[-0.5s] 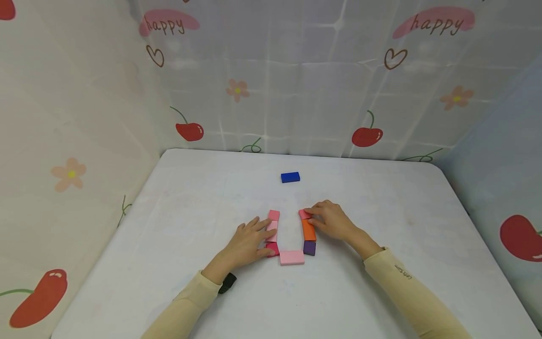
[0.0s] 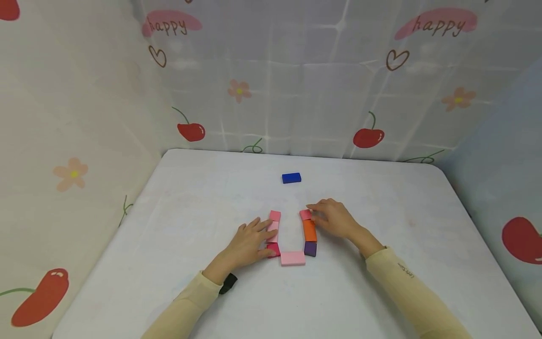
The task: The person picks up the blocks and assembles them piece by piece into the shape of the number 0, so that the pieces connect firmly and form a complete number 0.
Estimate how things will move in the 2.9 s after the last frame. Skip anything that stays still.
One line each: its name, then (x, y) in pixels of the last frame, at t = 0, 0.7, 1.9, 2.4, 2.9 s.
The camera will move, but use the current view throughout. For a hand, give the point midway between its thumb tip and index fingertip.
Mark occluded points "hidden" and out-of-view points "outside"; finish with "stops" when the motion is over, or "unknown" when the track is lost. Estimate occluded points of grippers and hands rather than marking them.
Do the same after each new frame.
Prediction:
blue rectangular block: (291, 178) (291, 178) (293, 188) (291, 199) hidden
right hand: (311, 213) (304, 173) (302, 187) (300, 198) unknown

